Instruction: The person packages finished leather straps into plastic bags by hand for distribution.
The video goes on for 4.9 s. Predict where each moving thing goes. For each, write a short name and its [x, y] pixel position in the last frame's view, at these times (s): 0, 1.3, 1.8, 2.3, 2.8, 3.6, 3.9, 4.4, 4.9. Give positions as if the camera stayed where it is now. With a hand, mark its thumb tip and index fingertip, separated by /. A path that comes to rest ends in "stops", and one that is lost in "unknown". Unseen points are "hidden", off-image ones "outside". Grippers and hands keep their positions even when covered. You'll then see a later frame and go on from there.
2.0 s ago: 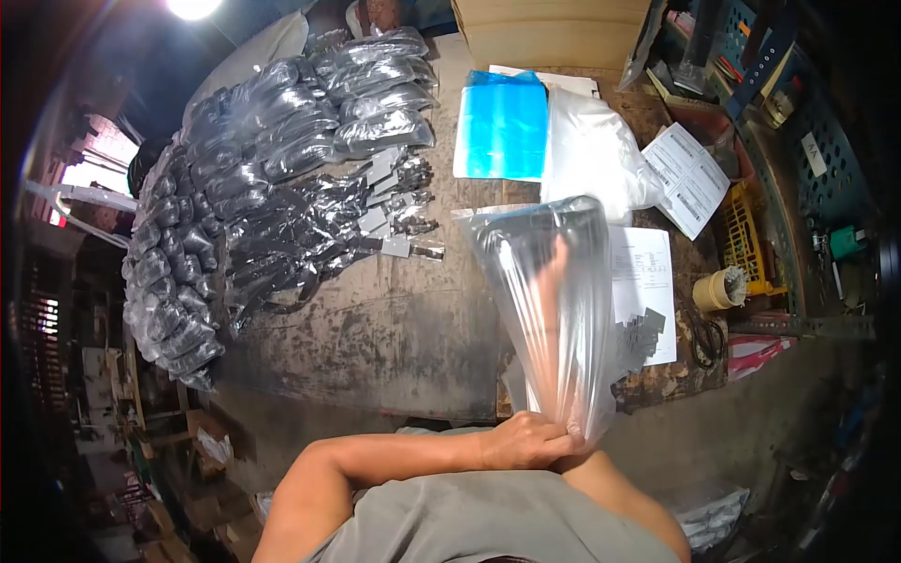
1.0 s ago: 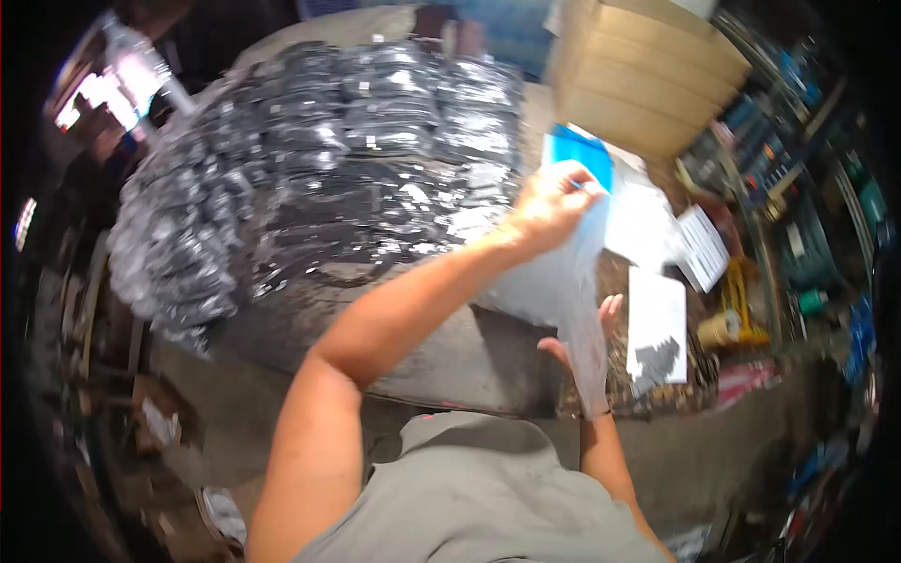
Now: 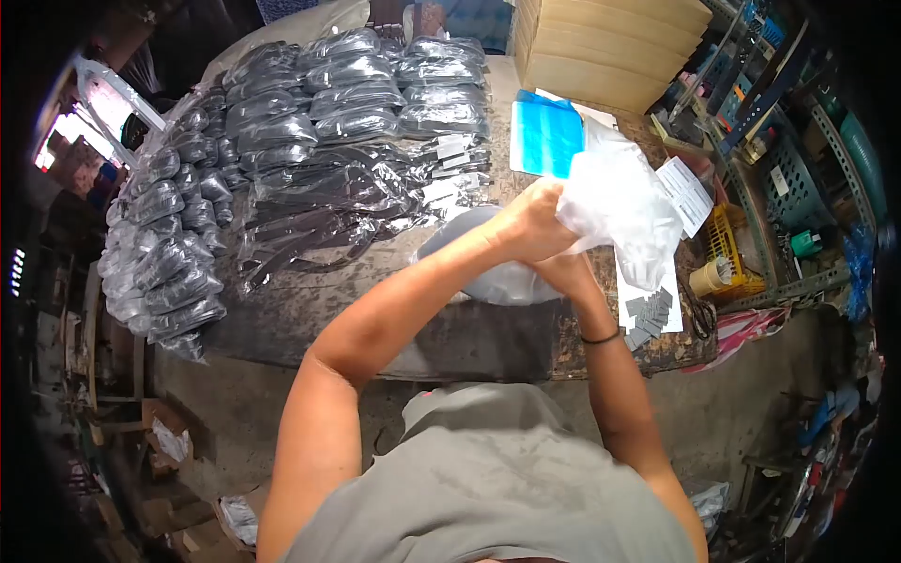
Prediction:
clear plastic bag: [584, 225] [639, 306] [577, 387] [569, 357] [370, 223] outside outside [491, 131] [403, 115]
folded bundle of black straps: [496, 267] hidden [456, 391] [494, 408] [429, 354] [538, 117] [576, 149] [462, 216] [432, 242]
left hand: [575, 230]/[573, 203] [575, 303]/[616, 268] [483, 353]/[522, 318] [455, 447]/[474, 348] [470, 220]/[479, 187] [482, 6]/[479, 4] outside/[558, 9] [492, 60]/[519, 65] [426, 46]/[499, 83]
right hand: [519, 265]/[536, 213] [582, 306]/[592, 290] [540, 426]/[503, 411] [506, 378]/[483, 363] [426, 134]/outside [598, 225]/[633, 122] [582, 159]/[689, 136] [655, 191]/[648, 185] [457, 60]/[458, 48]

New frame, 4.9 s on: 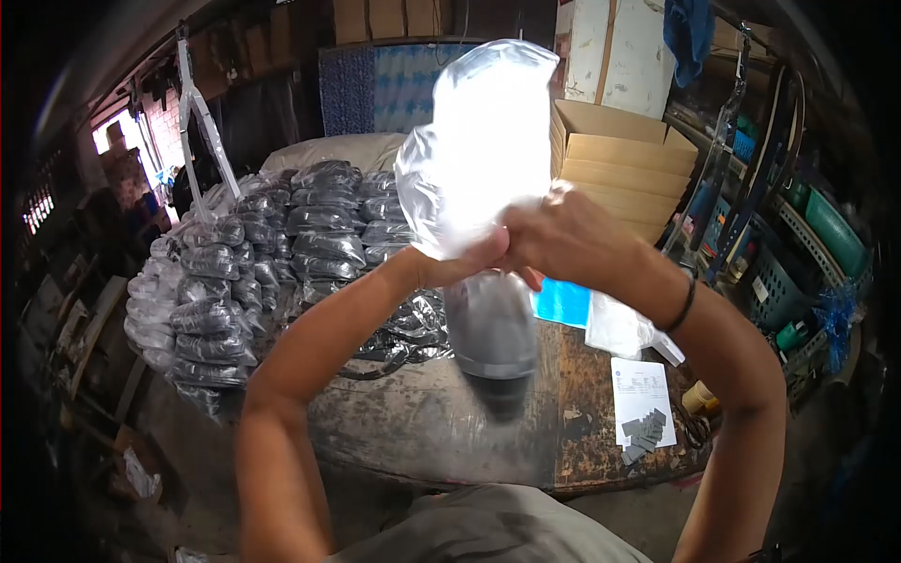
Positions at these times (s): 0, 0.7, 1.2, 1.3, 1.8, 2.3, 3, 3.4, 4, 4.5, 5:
clear plastic bag: [486, 267] [542, 337] [502, 355] [545, 315] [501, 417] [505, 424] [532, 430] [618, 385] [660, 328] [445, 273] [454, 220]
folded bundle of black straps: [493, 345] [537, 350] [499, 366] [541, 333] [499, 424] [502, 428] [534, 438] [622, 397] [662, 330] [442, 272] [453, 221]
left hand: [508, 232]/[538, 254] [546, 303]/[549, 305] [540, 311]/[533, 310] [565, 287]/[562, 285] [530, 382]/[537, 380] [511, 412]/[510, 411] [525, 420]/[523, 416] [621, 419]/[620, 417] [700, 420]/[699, 414] [517, 361]/[509, 339] [475, 217]/[475, 202]
right hand: [518, 239]/[519, 231] [590, 251]/[616, 214] [602, 332]/[612, 337] [595, 346]/[589, 358] [566, 361]/[560, 356] [512, 403]/[508, 402] [536, 420]/[531, 416] [620, 417]/[621, 402] [645, 470]/[687, 407] [493, 407]/[550, 326] [513, 255]/[525, 245]

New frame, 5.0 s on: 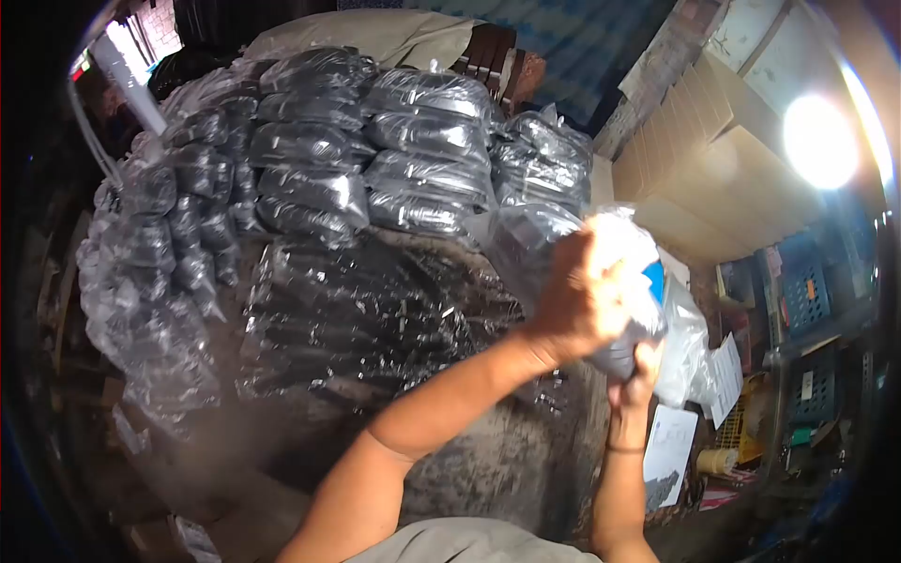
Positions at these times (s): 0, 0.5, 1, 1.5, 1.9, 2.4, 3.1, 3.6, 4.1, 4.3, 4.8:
clear plastic bag: [577, 274] [538, 204] [546, 201] stops
folded bundle of black straps: [577, 281] [540, 206] stops
clear plastic bag: [683, 345] [683, 345] [683, 345] [683, 345] [683, 345] [697, 338] [730, 347] [594, 497] [488, 526] [468, 540] [356, 518]
left hand: [622, 282]/[633, 254] [525, 264]/[530, 232] [505, 295]/[503, 260] [633, 409]/[640, 381] [693, 417]/[701, 387] [744, 314]/[739, 323] [787, 370]/[779, 374] [693, 548]/[660, 555] outside outside outside
right hand: [643, 347]/[651, 306] [592, 210]/[594, 213] [613, 400]/[621, 392] [725, 374]/[723, 377] [708, 379]/[708, 382] [704, 366]/[718, 344] [788, 403]/[801, 370] [665, 550]/[702, 504] outside/[603, 559] outside outside

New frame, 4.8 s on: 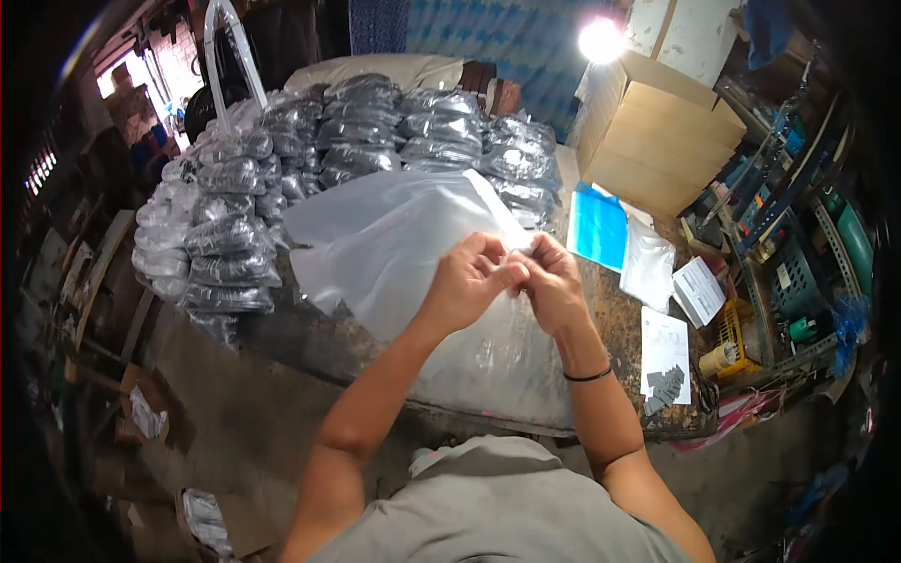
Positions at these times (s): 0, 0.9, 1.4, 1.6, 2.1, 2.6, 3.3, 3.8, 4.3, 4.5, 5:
clear plastic bag: [408, 253] [502, 311] [549, 297] [551, 262] [646, 258] [649, 248] stops
bunch of sleeved black straps: hidden hidden hidden hidden hidden hidden [435, 274] [400, 305] [429, 310] [419, 303] [397, 328]
left hand: [512, 267]/[493, 253] [495, 259]/[509, 249] [531, 281]/[539, 278] [608, 304]/[620, 296] [487, 381]/[479, 377] [491, 303]/[495, 310] [429, 265]/[415, 259] [385, 298]/[397, 289] [434, 291]/[444, 291] [429, 285]/[426, 280] [424, 312]/[428, 319]
right hand: [520, 250]/[522, 254] [547, 274]/[536, 245] [584, 314]/[594, 269] [602, 286]/[595, 276] [659, 297]/[651, 291] [527, 279]/[527, 267] [465, 311]/[466, 311] [475, 271]/[472, 256] [464, 310]/[468, 297] [456, 313]/[461, 303] [472, 287]/[478, 278]

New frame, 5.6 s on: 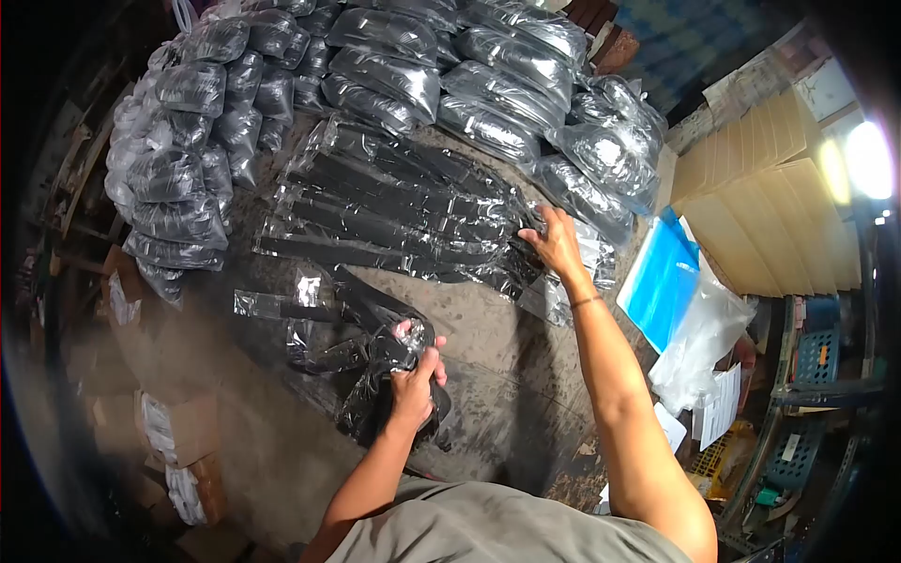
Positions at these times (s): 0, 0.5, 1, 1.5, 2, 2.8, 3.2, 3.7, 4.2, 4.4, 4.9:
bunch of sleeved black straps: [383, 352] [386, 353] [381, 356] [387, 367] [387, 328] [357, 534] outside outside [563, 523] [596, 495] [672, 545]
left hand: [430, 350]/[411, 324] [428, 367]/[421, 340] [423, 371]/[415, 342] [440, 374]/[432, 343] [432, 320]/[434, 293] outside/[461, 515] unknown
right hand: [527, 229]/[539, 211] [520, 251]/[531, 219] [533, 234]/[538, 211] [507, 268]/[520, 248] [436, 251]/[473, 210] outside outside outside outside/[701, 525] [679, 515]/[737, 499] unknown

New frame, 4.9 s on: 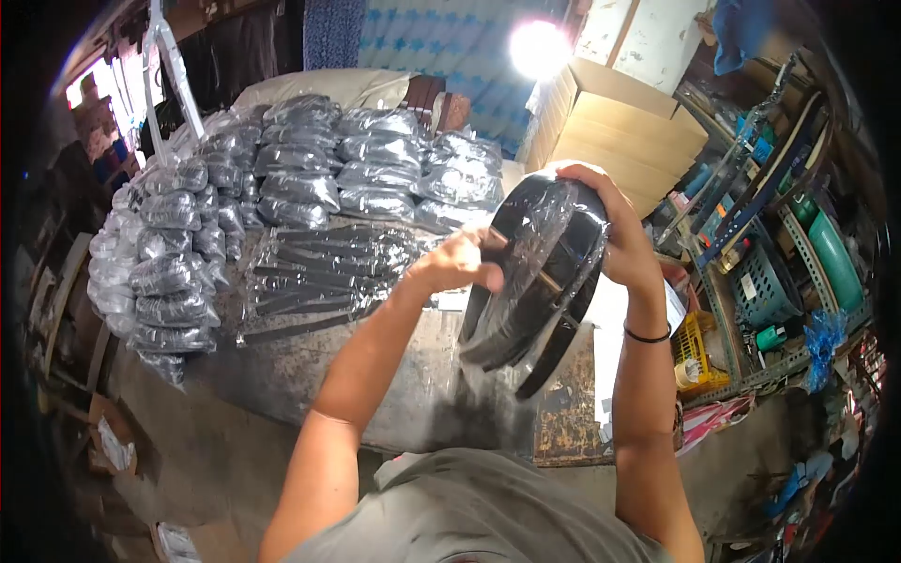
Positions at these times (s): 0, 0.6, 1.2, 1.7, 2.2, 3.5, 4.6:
bunch of sleeved black straps: [538, 274] [563, 270] [545, 270] [508, 224] [505, 208] [493, 191] [509, 213]
left hand: [505, 277]/[502, 231] [542, 332]/[569, 283] [537, 328]/[546, 294] [497, 310]/[515, 255] [489, 308]/[526, 259] [506, 297]/[532, 242] [523, 288]/[518, 267]
right hand: [561, 239]/[561, 173] [576, 218]/[575, 165] [580, 205]/[551, 157] [525, 162]/[514, 103] [511, 157]/[498, 99] [491, 149]/[500, 90] [517, 147]/[513, 107]

